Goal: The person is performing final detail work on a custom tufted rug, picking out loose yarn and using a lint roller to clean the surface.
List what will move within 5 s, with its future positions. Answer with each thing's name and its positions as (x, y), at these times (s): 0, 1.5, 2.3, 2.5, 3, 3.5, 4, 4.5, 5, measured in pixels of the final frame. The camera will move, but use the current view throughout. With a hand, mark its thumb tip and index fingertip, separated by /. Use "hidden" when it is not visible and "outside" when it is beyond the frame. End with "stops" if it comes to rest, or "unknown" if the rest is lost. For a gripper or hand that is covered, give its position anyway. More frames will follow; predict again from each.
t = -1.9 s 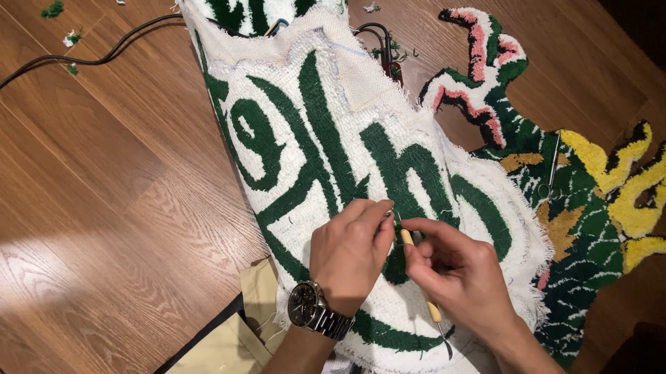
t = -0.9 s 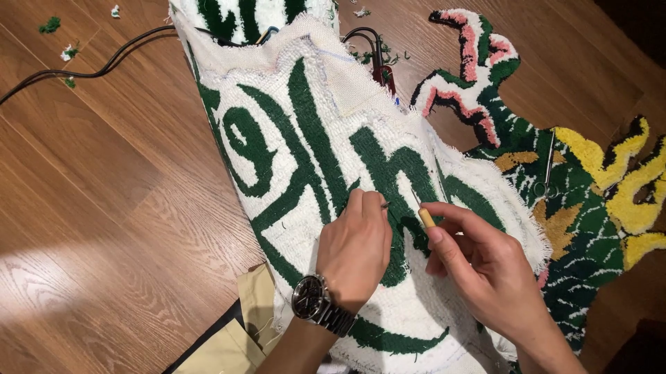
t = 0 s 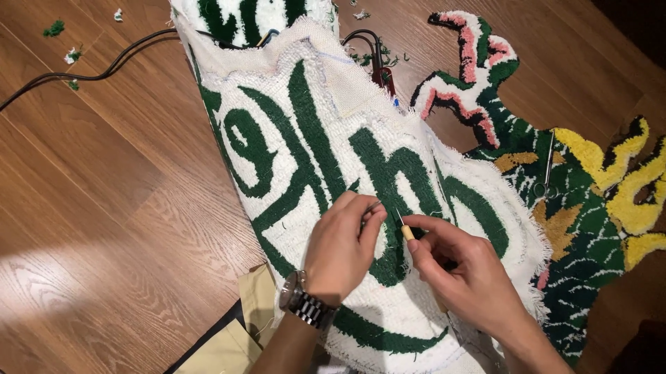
white tufted rug with green lettering: (338, 182) (338, 182) (338, 182) (338, 182) (338, 182) (338, 182) (338, 182) (338, 182) (380, 175)
wooden-handled pick tool: (414, 243) (429, 208) (434, 181) (438, 215) (455, 225) (442, 228) (474, 231) (574, 240) (645, 181)
metal tweezers: (368, 215) (354, 219) (362, 235) (361, 236) (360, 237) (358, 236) (359, 240) (358, 265) (358, 299)
left hand: (379, 214)/(379, 214) (380, 215)/(389, 216) (387, 229)/(387, 209) (385, 226)/(383, 207) (386, 228)/(384, 214) (383, 227)/(379, 214) (371, 221)/(368, 206) (337, 236)/(343, 210) (371, 264)/(369, 241)
right hand: (414, 251)/(402, 229) (396, 218)/(395, 215) (423, 178)/(420, 139) (445, 200)/(423, 176) (420, 221)/(416, 200) (406, 223)/(402, 209) (432, 219)/(427, 198) (552, 230)/(575, 220) (613, 178)/(633, 165)

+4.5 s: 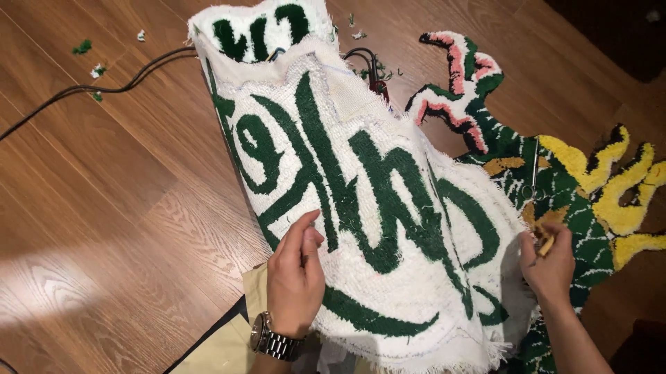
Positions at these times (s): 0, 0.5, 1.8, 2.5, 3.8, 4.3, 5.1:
white tufted rug with green lettering: (349, 187) (353, 182) (83, 324) (120, 267) (98, 281) stops
wooden-handled pick tool: (546, 245) (611, 192) hidden (134, 297) outside outside outside
metal tweezers: (323, 257) (316, 283) hidden hidden outside (42, 362) (75, 345)
left hand: (308, 234)/(315, 212) (327, 251)/(326, 231) outside outside (24, 360)/(6, 357) (77, 344)/(22, 338) (64, 372)/(57, 346)
right hand: (525, 236)/(547, 226) (566, 182)/(582, 170) outside (182, 241)/(189, 215) (76, 309)/(69, 301) (76, 307)/(96, 275) (78, 332)/(80, 330)

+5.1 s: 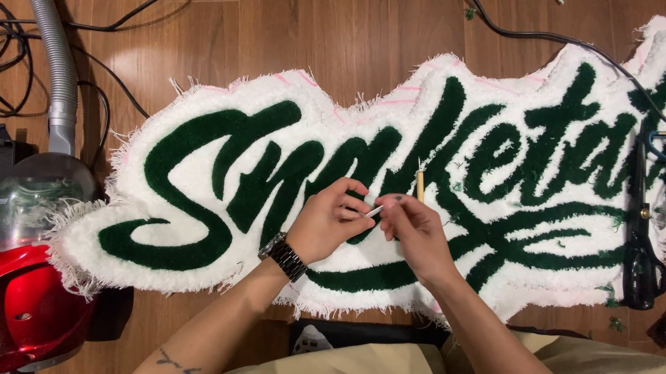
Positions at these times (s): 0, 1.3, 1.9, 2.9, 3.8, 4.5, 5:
metal tweezers: (379, 209) (390, 212) (398, 212) (403, 214) (388, 221) stops
left hand: (371, 223)/(366, 195) (367, 229)/(367, 178) (363, 225)/(366, 179) (353, 205)/(367, 178) stops
right hand: (389, 202)/(377, 198) (375, 212)/(373, 201) (383, 215)/(380, 205) (387, 216)/(385, 205) (375, 221)/(371, 211) stops

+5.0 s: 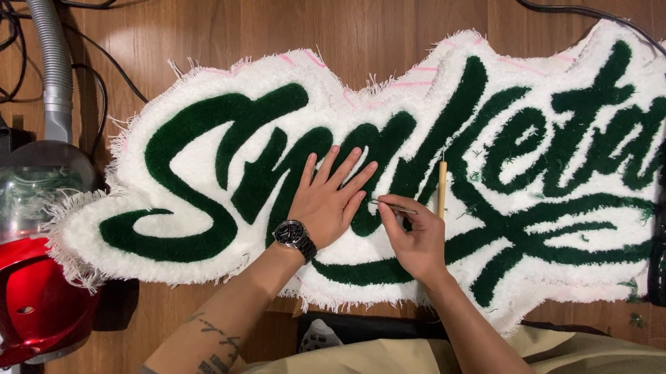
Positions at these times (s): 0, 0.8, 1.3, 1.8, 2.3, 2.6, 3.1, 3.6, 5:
metal tweezers: (395, 207) (397, 205) (403, 197) (400, 204) (403, 198) (399, 195) (399, 197) (455, 211) (468, 225)
left hand: (361, 192)/(377, 164) (361, 194)/(377, 164) (361, 192)/(377, 164) (361, 194)/(377, 164) (361, 194)/(377, 165) (369, 205)/(371, 192) (362, 200)/(360, 202) (366, 206)/(369, 193) (366, 193)/(337, 193)
right hand: (384, 209)/(382, 199) (383, 209)/(382, 197) (387, 198)/(384, 190) (384, 205)/(382, 195) (385, 200)/(381, 192) (382, 198)/(379, 190) (382, 199)/(380, 191) (438, 229)/(440, 211) outside

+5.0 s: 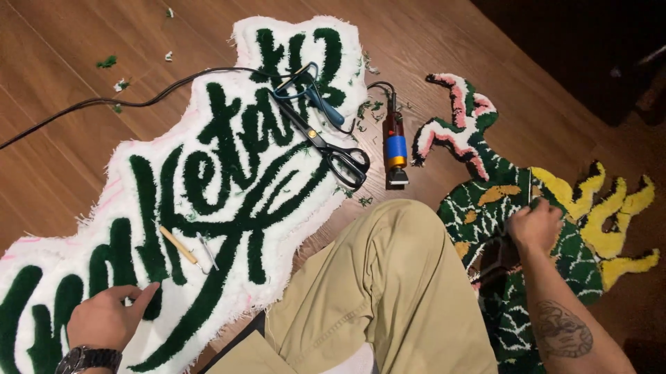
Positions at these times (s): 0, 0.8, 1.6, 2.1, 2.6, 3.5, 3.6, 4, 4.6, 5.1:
slim silver scissors: (530, 195) (415, 129) (166, 326) (168, 323) (161, 326) (160, 321) (161, 321) (164, 320) (164, 321) (159, 323)
left hand: (155, 289)/(138, 308) (117, 305)/(114, 297) (141, 293)/(146, 291) (143, 293)/(146, 293) (140, 290)/(150, 290) (138, 287)/(145, 285) (137, 287)/(145, 285) (138, 288)/(145, 285) (143, 291)/(147, 286) (145, 290)/(147, 287)
right hand: (527, 210)/(537, 205) (407, 164)/(408, 154) (167, 365)/(187, 360) (167, 358)/(183, 357) (155, 360)/(171, 360) (150, 356)/(167, 359) (151, 356)/(168, 359) (157, 355)/(172, 359) (156, 356)/(174, 358) (150, 360)/(171, 365)

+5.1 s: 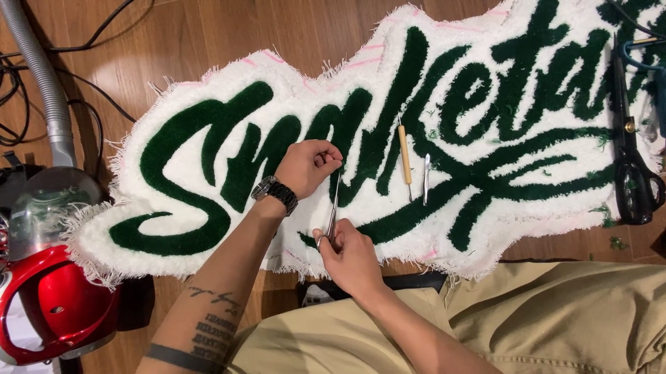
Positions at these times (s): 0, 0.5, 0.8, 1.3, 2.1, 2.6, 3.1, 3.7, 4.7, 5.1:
slim silver scissors: (335, 204) (335, 201) (335, 201) (336, 203) (348, 206) (345, 211) (344, 213) (499, 159) stops
blue-handled lint remover: (651, 69) (651, 69) (651, 69) (651, 69) (651, 69) (651, 69) (651, 69) (651, 69) (663, 33) (385, 160)
left hand: (335, 166)/(337, 164) (335, 166)/(337, 164) (335, 166)/(337, 165) (335, 166)/(337, 164) (340, 176)/(343, 161) (341, 149)/(343, 150) (348, 148)/(350, 138) (377, 199)/(360, 150) (354, 192)/(329, 132) (311, 164)/(299, 127)
right hand: (321, 231)/(331, 247) (320, 226)/(329, 239) (321, 226)/(330, 238) (321, 227)/(330, 241) (329, 223)/(339, 239) (326, 234)/(339, 247) (330, 244)/(342, 248) (518, 177)/(529, 160) (648, 87)/(665, 82) (418, 177)/(412, 161)

